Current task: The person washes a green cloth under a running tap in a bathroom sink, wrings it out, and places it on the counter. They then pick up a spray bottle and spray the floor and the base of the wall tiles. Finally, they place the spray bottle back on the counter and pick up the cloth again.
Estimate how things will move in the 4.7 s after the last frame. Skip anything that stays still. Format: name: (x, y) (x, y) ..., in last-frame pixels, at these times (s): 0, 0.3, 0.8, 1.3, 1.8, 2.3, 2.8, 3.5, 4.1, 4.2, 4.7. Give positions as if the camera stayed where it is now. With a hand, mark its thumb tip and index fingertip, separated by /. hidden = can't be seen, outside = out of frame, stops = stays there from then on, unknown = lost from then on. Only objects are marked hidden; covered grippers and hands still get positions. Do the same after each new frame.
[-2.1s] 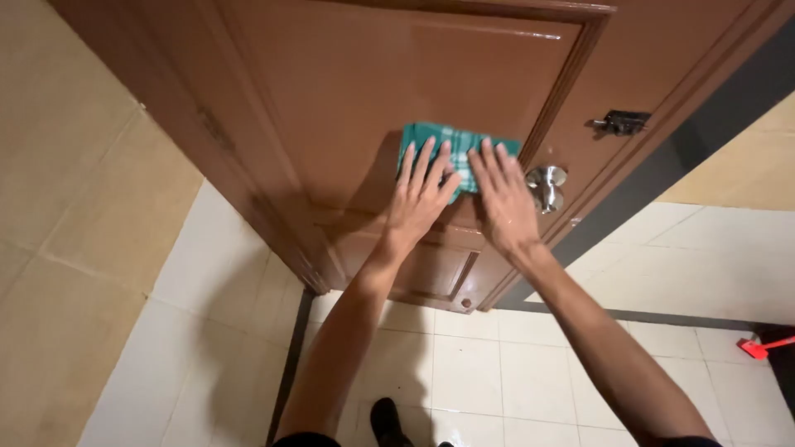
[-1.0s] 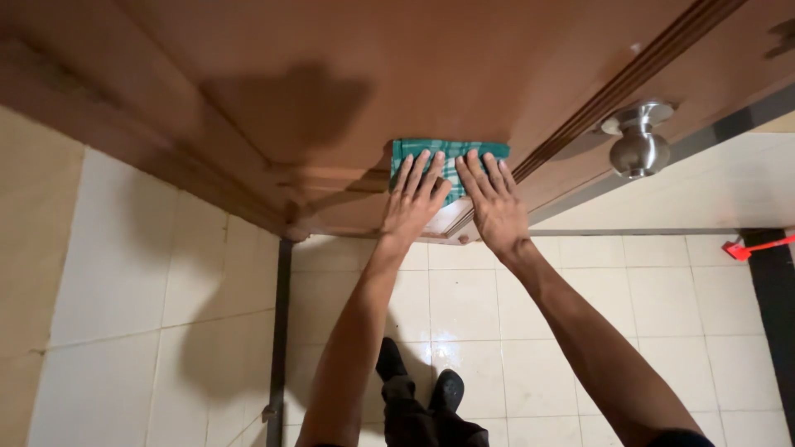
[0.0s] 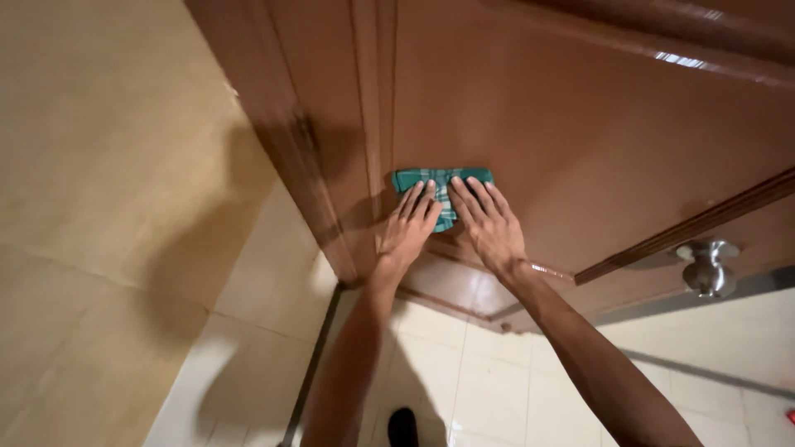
green plaid cloth: (442, 194) (436, 196) (437, 207) (452, 188) (438, 196) (428, 205) (315, 169) (172, 241) outside outside outside
left hand: (427, 214)/(434, 202) (425, 212)/(427, 208) (424, 225)/(430, 212) (435, 207)/(440, 197) (424, 216)/(431, 203) (416, 220)/(419, 211) (304, 191)/(300, 168) (184, 259)/(158, 252) outside outside outside
right hand: (475, 219)/(454, 185) (459, 223)/(447, 191) (468, 230)/(448, 200) (484, 214)/(461, 182) (467, 217)/(448, 188) (461, 227)/(437, 200) (358, 192)/(325, 160) (196, 228)/(167, 185) (139, 438)/(91, 423) outside outside

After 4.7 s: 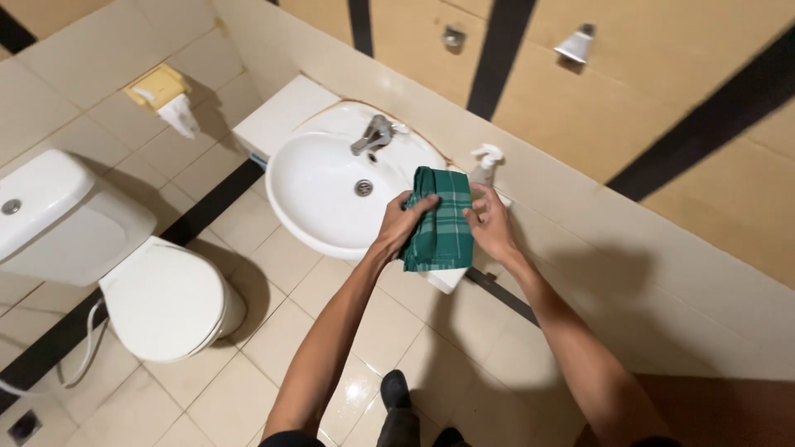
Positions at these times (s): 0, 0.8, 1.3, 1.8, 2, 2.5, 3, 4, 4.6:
green plaid cloth: (440, 220) (341, 182) (355, 180) (364, 173) (355, 163) (349, 164) (333, 164) (352, 163) (364, 159)
chrome tap lever: (379, 128) (379, 128) (369, 128) (365, 115) (366, 105) stops
left hand: (434, 199)/(431, 202) (322, 163)/(330, 173) (332, 165)/(343, 174) (343, 158)/(355, 164) (343, 160)/(352, 163) (335, 167)/(341, 167) (317, 157)/(316, 164) (337, 149)/(341, 163) (344, 145)/(351, 150)
right hand: (466, 211)/(472, 185) (367, 151)/(365, 134) (357, 136)/(353, 123) (355, 121)/(352, 104) (364, 148)/(369, 124) (365, 169)/(375, 171) (361, 161)/(362, 156) (365, 152)/(366, 155) (377, 161)/(386, 159)

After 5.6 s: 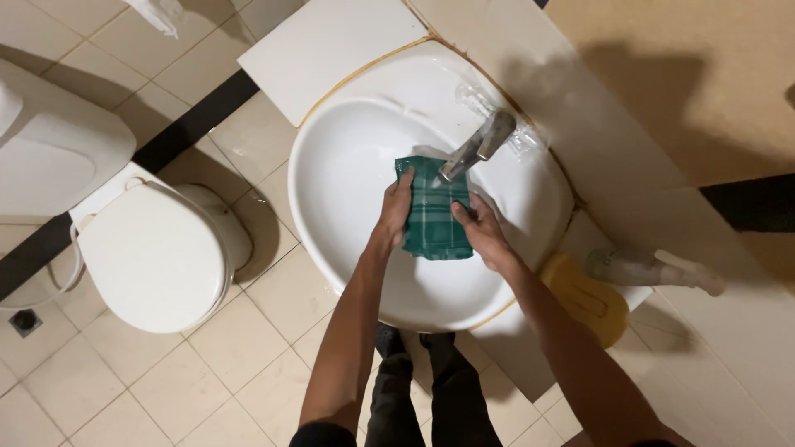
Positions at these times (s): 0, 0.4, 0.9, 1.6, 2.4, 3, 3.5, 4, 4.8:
green plaid cloth: (435, 209) (417, 199) (404, 191) (420, 214) (423, 200) (420, 196) (420, 198) (429, 205) (429, 203)
left hand: (410, 168)/(425, 181) (383, 177)/(396, 179) (361, 189)/(374, 184) (419, 195)/(398, 196) (391, 178)/(424, 185) (429, 174)/(424, 180) (399, 186)/(413, 188) (401, 184)/(414, 189) (395, 162)/(426, 170)
right hand: (453, 203)/(452, 194) (435, 188)/(439, 186) (438, 173)/(447, 172) (429, 159)/(433, 162) (443, 190)/(428, 197) (437, 184)/(423, 184) (426, 190)/(426, 188) (425, 179)/(437, 195) (420, 171)/(441, 193)

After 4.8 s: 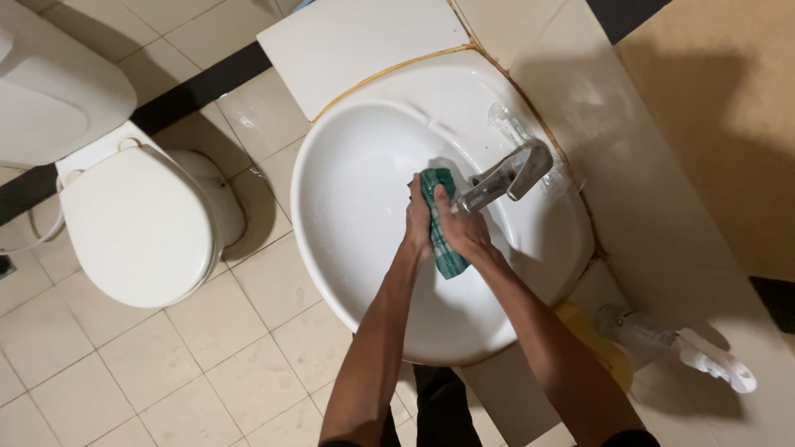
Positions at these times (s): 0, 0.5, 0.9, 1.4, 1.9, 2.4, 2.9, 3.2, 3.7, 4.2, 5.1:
green plaid cloth: (442, 223) (433, 213) (432, 213) (415, 217) (416, 208) (421, 208) (446, 215) (471, 221) (474, 226) (437, 209) (410, 209)
left hand: (414, 175)/(444, 187) (419, 170)/(439, 182) (423, 178)/(428, 180) (397, 236)/(403, 193) (388, 220)/(390, 203) (388, 222)/(393, 204) (417, 227)/(425, 200) (445, 218)/(456, 195) (447, 207)/(452, 196) (407, 207)/(418, 187) (382, 209)/(395, 191)
right hand: (438, 189)/(454, 213) (425, 222)/(428, 196) (435, 244)/(440, 221) (424, 229)/(423, 208) (421, 181)/(412, 186) (438, 178)/(429, 189) (475, 201)/(467, 201) (494, 218)/(490, 200) (481, 236)/(497, 227) (435, 239)/(444, 209) (409, 239)/(421, 195)

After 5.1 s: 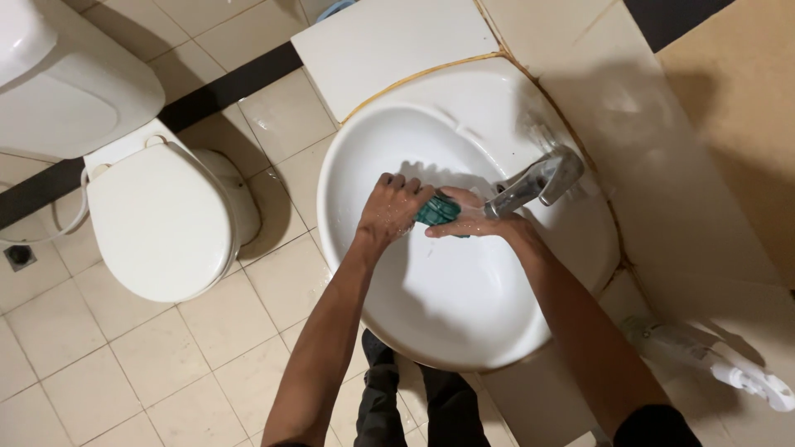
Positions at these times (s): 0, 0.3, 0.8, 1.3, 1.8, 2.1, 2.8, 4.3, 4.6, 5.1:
green plaid cloth: (436, 209) (431, 225) (422, 232) (428, 238) (419, 228) (409, 236) (421, 227) (423, 237) (420, 234) (414, 240)
left hand: (408, 208)/(423, 191) (410, 216)/(413, 206) (403, 254)/(405, 239) (396, 216)/(404, 208) (389, 242)/(393, 232) (380, 259)/(389, 245) (386, 210)/(406, 193) (384, 235)/(399, 217) (379, 245)/(389, 230) (386, 267)/(382, 261)
right hand: (434, 238)/(446, 196) (422, 252)/(434, 240) (434, 239)/(440, 226) (417, 269)/(416, 252) (428, 240)/(435, 225) (418, 256)/(427, 224) (408, 260)/(428, 230) (434, 282)/(443, 261) (441, 253)/(431, 225) (450, 236)/(439, 220)

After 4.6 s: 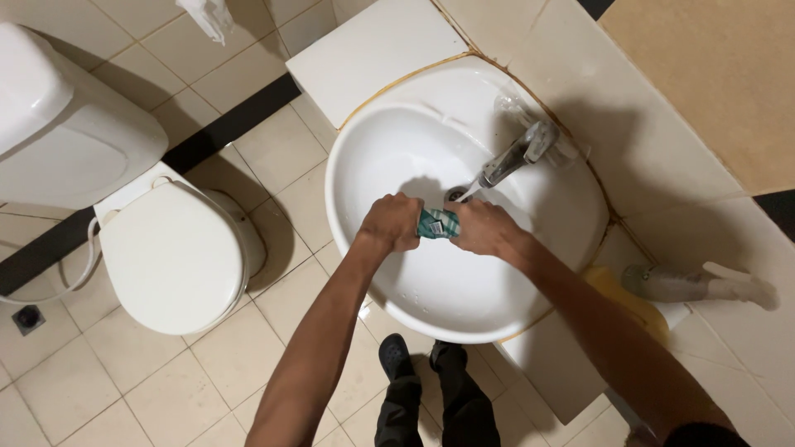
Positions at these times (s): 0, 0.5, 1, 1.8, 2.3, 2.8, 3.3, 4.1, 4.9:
green plaid cloth: (437, 223) (432, 230) (444, 226) (439, 227) (437, 227) (442, 224) (450, 226) (448, 221) (483, 215)
left hand: (402, 238)/(409, 223) (412, 254)/(407, 251) (404, 217)/(416, 206) (402, 228)/(408, 223) (404, 241)/(408, 236) (409, 228)/(416, 220) (411, 200)/(420, 195) (420, 218)/(423, 220) (451, 211)/(469, 193)
right hand: (458, 238)/(446, 215) (464, 224)/(452, 212) (445, 254)/(448, 233) (448, 247)/(447, 227) (460, 223)/(453, 211) (461, 231)/(455, 211) (459, 198)/(420, 231) (454, 234)/(454, 209) (475, 238)/(489, 194)

